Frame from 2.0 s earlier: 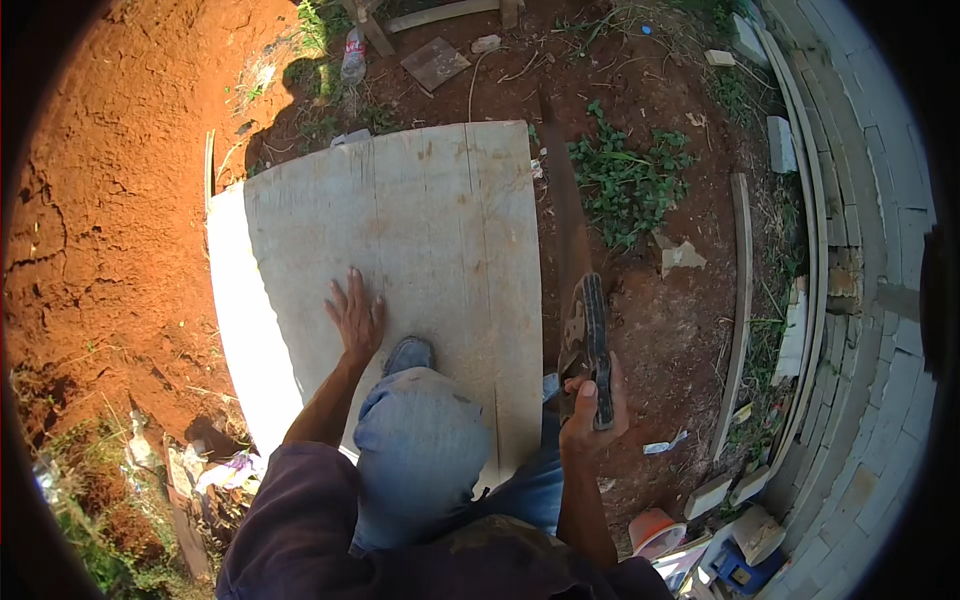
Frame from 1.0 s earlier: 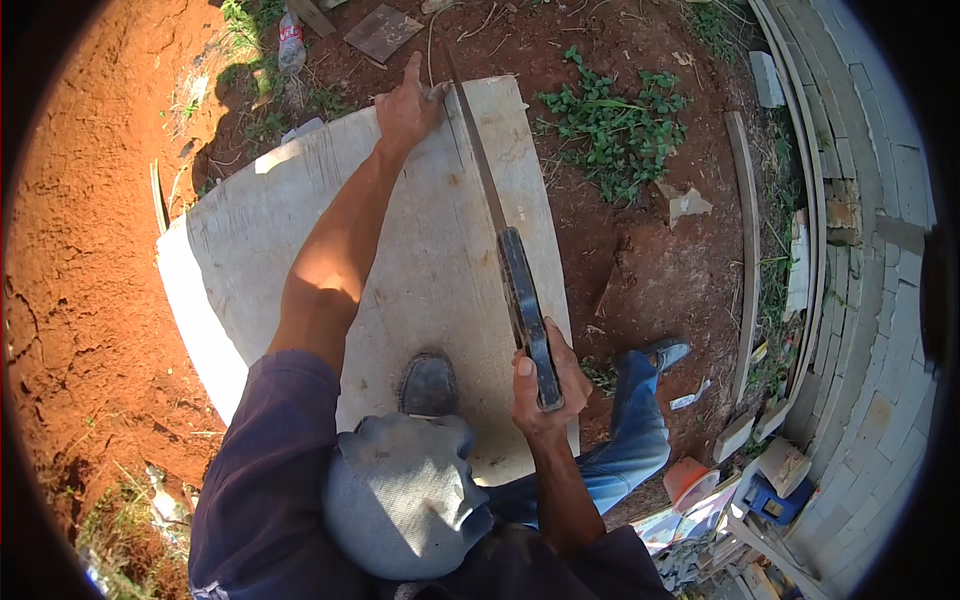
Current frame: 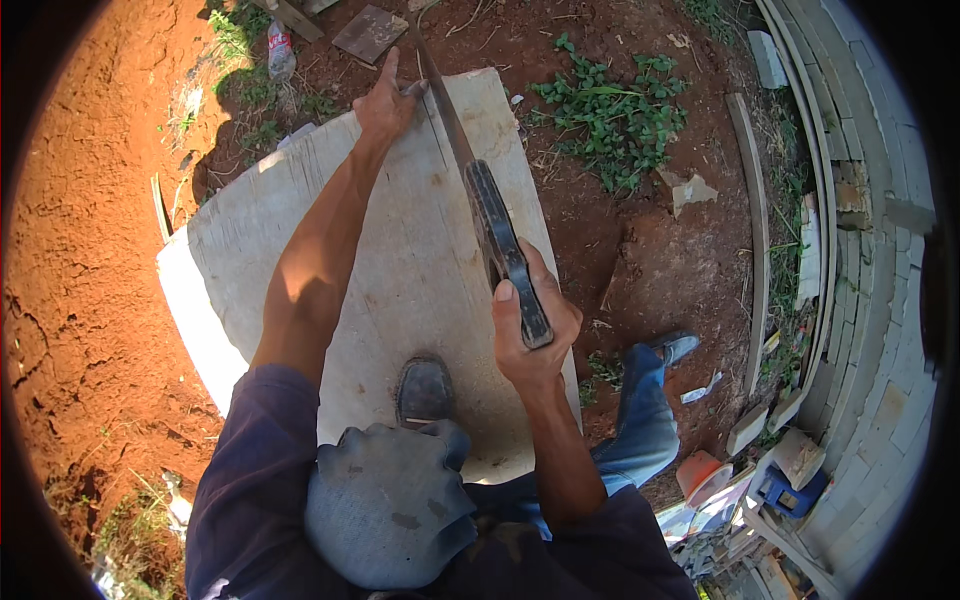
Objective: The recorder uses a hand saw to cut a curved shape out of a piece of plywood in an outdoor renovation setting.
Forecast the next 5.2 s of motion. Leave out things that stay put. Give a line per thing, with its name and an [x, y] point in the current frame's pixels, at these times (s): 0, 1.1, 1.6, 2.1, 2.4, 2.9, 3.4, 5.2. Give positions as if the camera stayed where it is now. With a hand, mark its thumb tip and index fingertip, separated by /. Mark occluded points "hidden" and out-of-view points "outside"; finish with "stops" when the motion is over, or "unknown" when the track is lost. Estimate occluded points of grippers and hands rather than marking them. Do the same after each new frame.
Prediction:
hand saw with dark handle: [466, 162] [462, 168] [442, 121] [422, 93] [492, 240] [502, 237] [483, 224] [402, 65]
left hand: [427, 84]/[392, 51] [430, 80]/[404, 51] [433, 78]/[406, 46] [432, 75]/[404, 40] [418, 84]/[383, 47] [413, 80]/[376, 43] [420, 88]/[389, 49] [429, 81]/[422, 78]
right hand: [501, 286]/[518, 245] [540, 285]/[553, 241] [526, 196]/[528, 171] [481, 137]/[487, 120] [565, 383]/[574, 331] [597, 418]/[592, 360] [564, 400]/[580, 333] [443, 81]/[458, 64]

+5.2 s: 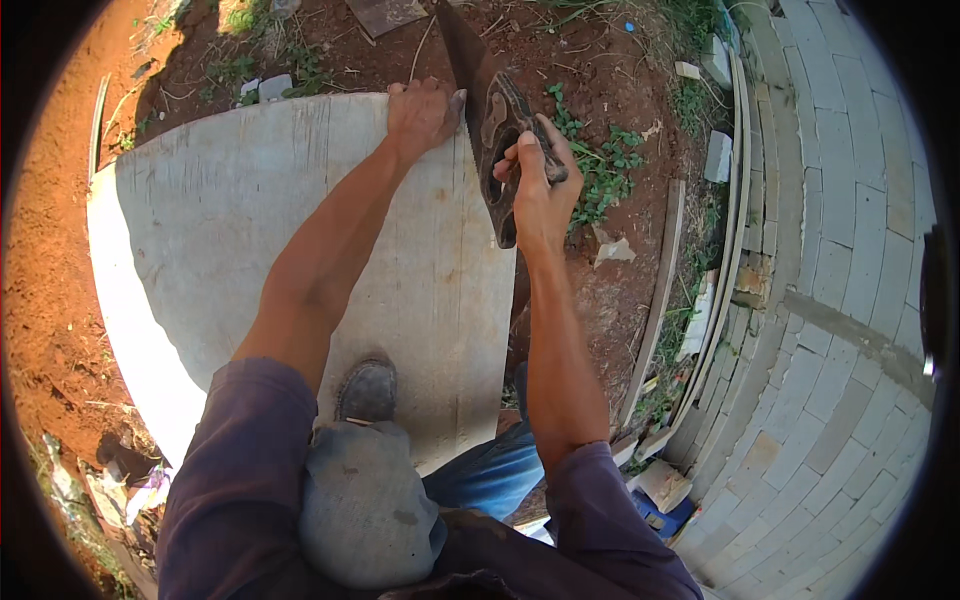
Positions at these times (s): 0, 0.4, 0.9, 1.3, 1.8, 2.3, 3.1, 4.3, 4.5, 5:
hand saw with dark handle: [485, 87] [514, 250] [516, 251] [507, 266] [518, 290] [514, 269] [490, 164] [499, 168] [495, 160] [494, 189]
left hand: [458, 94]/[449, 87] [458, 102]/[444, 91] [458, 97]/[449, 53] [447, 92]/[440, 51] [447, 92]/[443, 52] [452, 95]/[449, 54] [453, 98]/[450, 58] [453, 89]/[454, 54] [444, 91]/[447, 63] [446, 89]/[449, 64]
right hand: [523, 127]/[527, 110] [564, 368]/[563, 328] [576, 370]/[573, 330] [574, 386]/[568, 347] [568, 416]/[568, 371] [568, 391]/[568, 351] [546, 257]/[545, 231] [545, 243]/[541, 220] [538, 248]/[538, 225] [547, 283]/[548, 256]

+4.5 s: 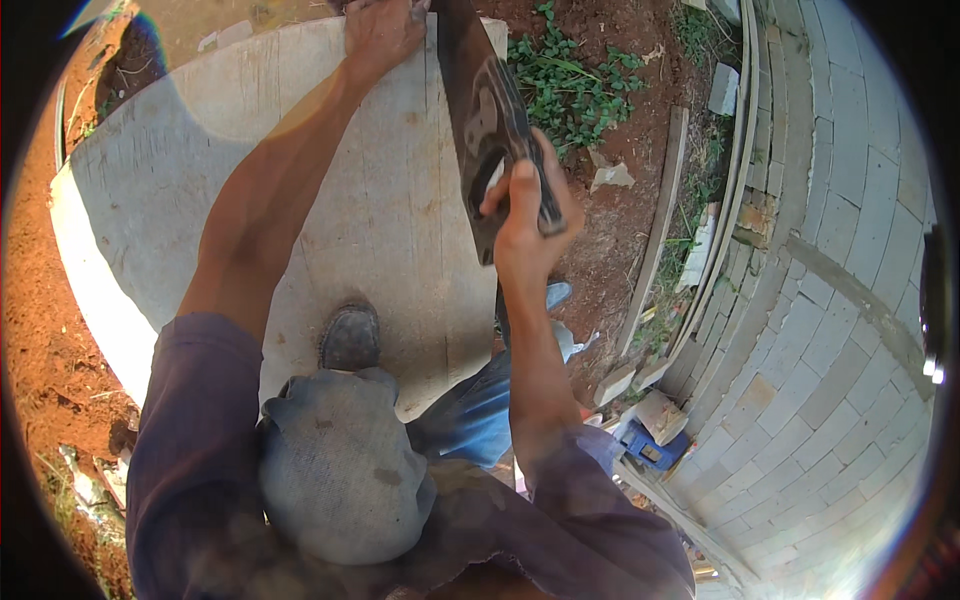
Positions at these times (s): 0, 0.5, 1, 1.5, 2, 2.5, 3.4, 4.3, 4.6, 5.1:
hand saw with dark handle: [470, 72] [470, 106] [474, 141] [490, 211] [489, 226] [496, 222] [496, 220] [475, 164] [461, 45] [467, 26]
left hand: [412, 4]/outside [413, 1]/outside [405, 8]/outside outside outside outside [413, 1]/outside [403, 5]/outside outside [329, 131]/[305, 87]
right hand: [526, 175]/[525, 147] [538, 218]/[538, 184] [544, 271]/[538, 233] [551, 380]/[558, 325] [539, 354]/[543, 305] [566, 373]/[557, 329] [554, 378]/[554, 330] [528, 285]/[533, 247] [494, 102]/[493, 82] [466, 131]/[494, 92]

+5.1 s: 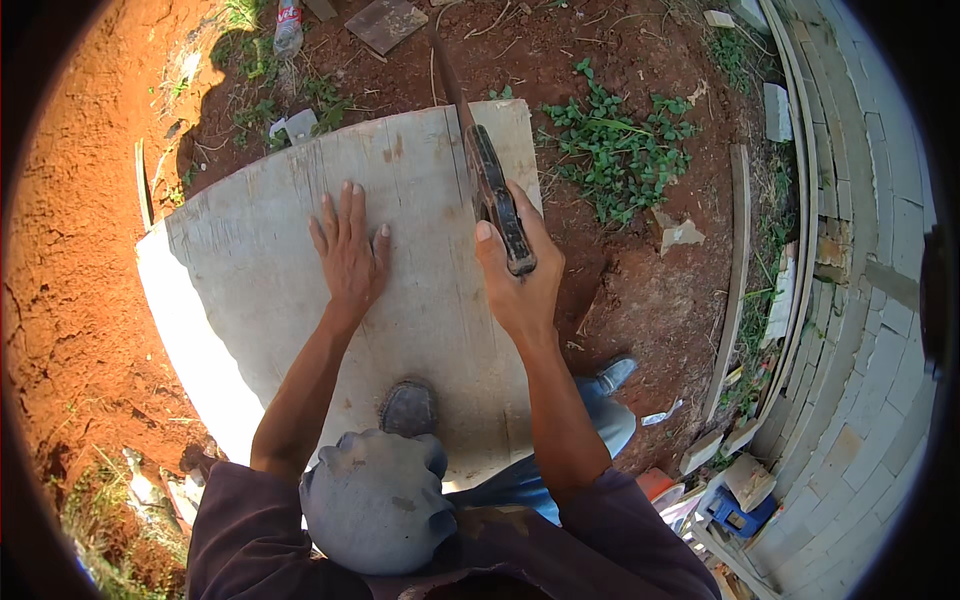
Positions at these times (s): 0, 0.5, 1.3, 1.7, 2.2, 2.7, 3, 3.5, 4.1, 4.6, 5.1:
hand saw with dark handle: [468, 127] [472, 130] [470, 138] [461, 132] [484, 205] [482, 160] [500, 262] [524, 288] [487, 180] [494, 188] [491, 197]
left hand: [385, 227]/[358, 190] [382, 232]/[356, 193] [403, 222]/[379, 183] [411, 221]/[387, 180] [414, 168]/[391, 124] [426, 161]/[401, 119] [418, 159]/[389, 113] [419, 158]/[387, 114] unknown
right hand: [482, 229]/[509, 186] [473, 232]/[503, 184] [516, 194]/[527, 177] [513, 154]/[512, 162] [521, 308]/[527, 275] [521, 235]/[524, 213] [559, 391]/[566, 349] [587, 426]/[591, 377] [521, 261]/[528, 231] [528, 278]/[537, 250] [524, 288]/[536, 256]

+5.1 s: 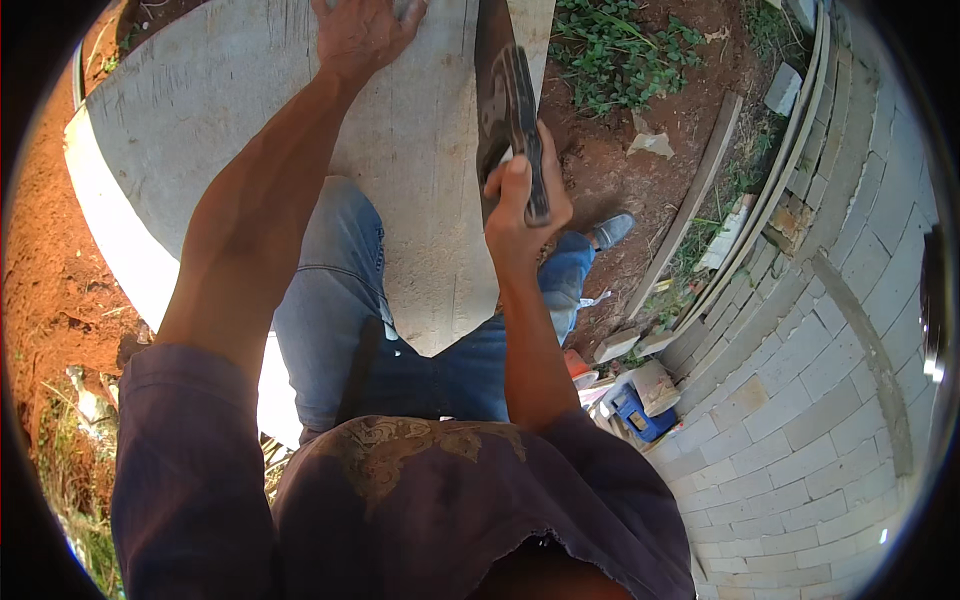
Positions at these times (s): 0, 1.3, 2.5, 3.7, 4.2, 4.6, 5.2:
hand saw with dark handle: [497, 57] [512, 251] [492, 82] [497, 213] [491, 177] [490, 81] [497, 200]
right hand: [516, 155]/[528, 125] [558, 409]/[566, 358] [507, 185]/[524, 153] [535, 354]/[545, 311] [533, 314]/[540, 270] [517, 201]/[526, 169] [523, 331]/[540, 288]

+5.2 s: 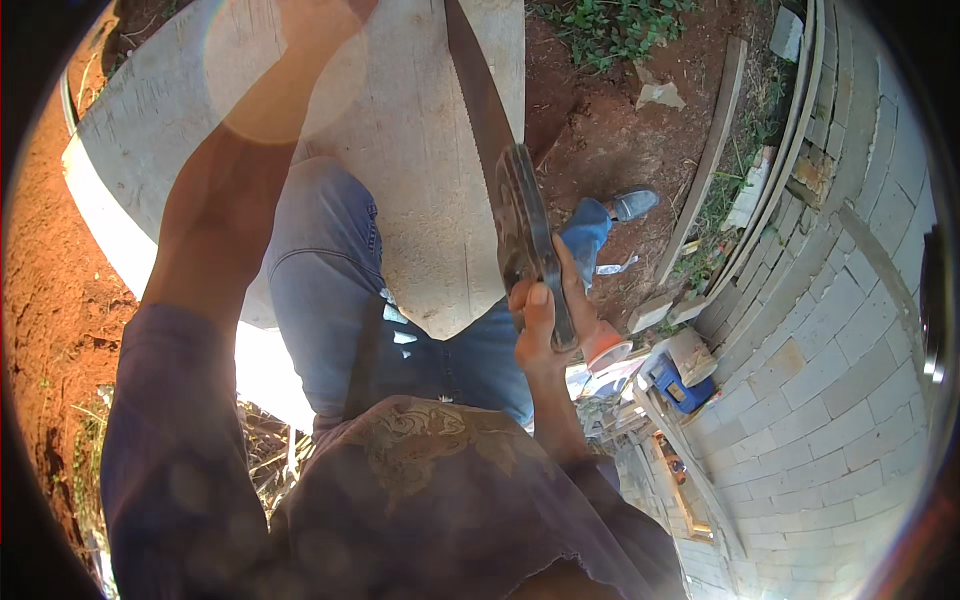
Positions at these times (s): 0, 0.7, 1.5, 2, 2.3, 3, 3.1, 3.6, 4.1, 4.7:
hand saw with dark handle: [497, 147] [491, 118] [487, 164] [465, 19] [465, 14] [515, 231] [521, 249] [516, 265] [515, 254] [511, 217]
right hand: [536, 292]/[554, 243] [525, 246]/[539, 200] [525, 304]/[540, 257] [498, 98]/[513, 70] [519, 91]/[531, 75] [556, 390]/[569, 340] [574, 429]/[584, 369] [550, 376]/[560, 333] [561, 422]/[570, 378] [552, 356]/[556, 312]

